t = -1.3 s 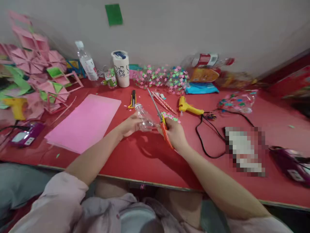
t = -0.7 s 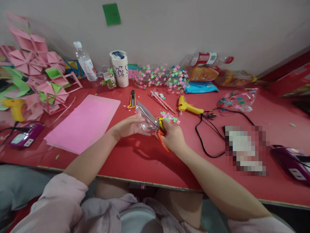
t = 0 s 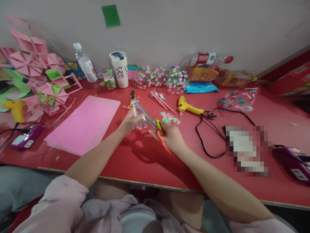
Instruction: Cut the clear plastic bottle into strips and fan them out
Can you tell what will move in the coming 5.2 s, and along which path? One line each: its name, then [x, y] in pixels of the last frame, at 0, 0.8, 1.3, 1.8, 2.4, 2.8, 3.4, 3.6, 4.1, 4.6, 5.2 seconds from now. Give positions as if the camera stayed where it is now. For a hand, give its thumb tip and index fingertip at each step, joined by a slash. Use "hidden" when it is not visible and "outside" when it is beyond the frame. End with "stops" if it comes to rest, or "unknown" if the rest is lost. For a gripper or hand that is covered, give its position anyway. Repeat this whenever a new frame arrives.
clear plastic bottle top: [140, 116] [124, 106] [123, 105] [127, 106] [131, 108] [130, 107] [133, 109] [133, 109] [134, 110] [126, 107] [147, 120]
scissors with orange and yellow handles: [156, 127] [150, 132] [150, 132] [150, 132] [150, 131] [150, 132] [150, 131] [150, 131] [150, 131] [148, 132] [161, 122]
left hand: [146, 113]/[141, 113] [129, 100]/[127, 103] [128, 100]/[125, 102] [131, 100]/[127, 103] [135, 104]/[131, 105] [133, 103]/[130, 105] [134, 110]/[132, 107] [133, 110]/[132, 106] [136, 110]/[133, 107] [133, 103]/[129, 104] [148, 124]/[151, 116]
right hand: [151, 130]/[160, 133] [145, 140]/[154, 146] [143, 139]/[154, 145] [143, 137]/[154, 145] [144, 135]/[153, 145] [142, 137]/[154, 145] [142, 136]/[154, 144] [142, 136]/[155, 144] [142, 136]/[156, 143] [142, 138]/[155, 143] [159, 126]/[166, 128]

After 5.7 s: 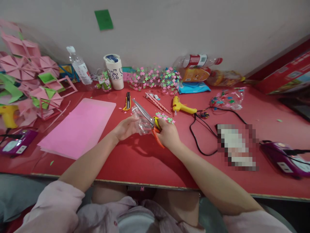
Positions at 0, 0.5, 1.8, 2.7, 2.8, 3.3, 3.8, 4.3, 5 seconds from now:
clear plastic bottle top: [142, 122] [139, 122] [119, 110] [118, 108] [118, 108] [119, 108] [122, 110] [126, 111] [127, 112]
scissors with orange and yellow handles: [153, 124] [149, 126] [146, 134] stops
left hand: [140, 118]/[145, 118] [144, 120]/[144, 119] [123, 102]/[123, 107] [120, 102]/[121, 106] [121, 102]/[121, 106] [122, 101]/[120, 106] [125, 104]/[122, 107] [128, 105]/[126, 108] [130, 107]/[129, 109]
right hand: [153, 128]/[155, 129] [151, 130]/[152, 130] [141, 140]/[151, 146] [138, 140]/[150, 146] [139, 140]/[150, 146] [138, 140]/[151, 145] [138, 139]/[151, 144] [139, 138]/[149, 145] [140, 136]/[150, 144]

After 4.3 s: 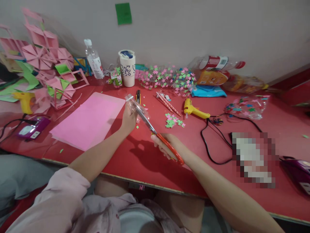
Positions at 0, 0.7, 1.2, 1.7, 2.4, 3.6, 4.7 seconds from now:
clear plastic bottle top: [137, 109] [138, 110] [139, 110] [140, 111] [133, 106] [153, 124] [126, 104]
scissors with orange and yellow handles: [155, 133] [155, 132] [156, 132] [156, 132] [160, 128] [164, 124] [157, 134]
left hand: [140, 103]/[137, 106] [142, 106]/[140, 108] [142, 106]/[139, 106] [143, 108]/[140, 108] [137, 101]/[134, 103] [153, 122]/[155, 120] [130, 96]/[131, 101]
right hand: [148, 138]/[157, 146] [149, 136]/[158, 145] [148, 137]/[161, 145] [147, 137]/[160, 145] [152, 133]/[162, 141] [161, 127]/[166, 130] [150, 141]/[166, 145]

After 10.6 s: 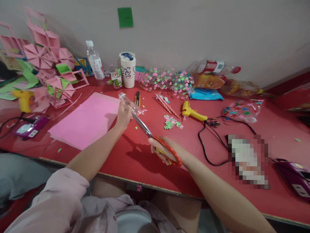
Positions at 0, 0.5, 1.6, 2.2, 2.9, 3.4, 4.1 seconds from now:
clear plastic bottle top: [144, 116] [151, 121] [150, 124] [127, 104] [131, 106] [128, 105] [132, 106]
scissors with orange and yellow handles: [150, 135] [163, 124] [160, 128] [156, 134] [153, 135] stops
right hand: [146, 137]/[154, 149] [160, 128]/[170, 131] [156, 130]/[163, 133] [149, 143]/[161, 147] [145, 142]/[157, 149] [145, 140]/[158, 148] [144, 139]/[158, 148]

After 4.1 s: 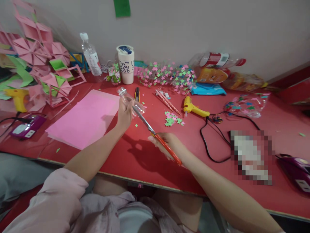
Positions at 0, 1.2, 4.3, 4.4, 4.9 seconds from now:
clear plastic bottle top: [131, 103] [137, 106] hidden [126, 102] [152, 118]
scissors with orange and yellow handles: [154, 133] [154, 131] [151, 131] [151, 131] [177, 119]
left hand: [134, 96]/[131, 101] [140, 104]/[138, 104] unknown
right hand: [145, 137]/[159, 146] [147, 135]/[157, 144] [145, 138]/[151, 149] [146, 137]/[153, 147] [164, 123]/[168, 124]

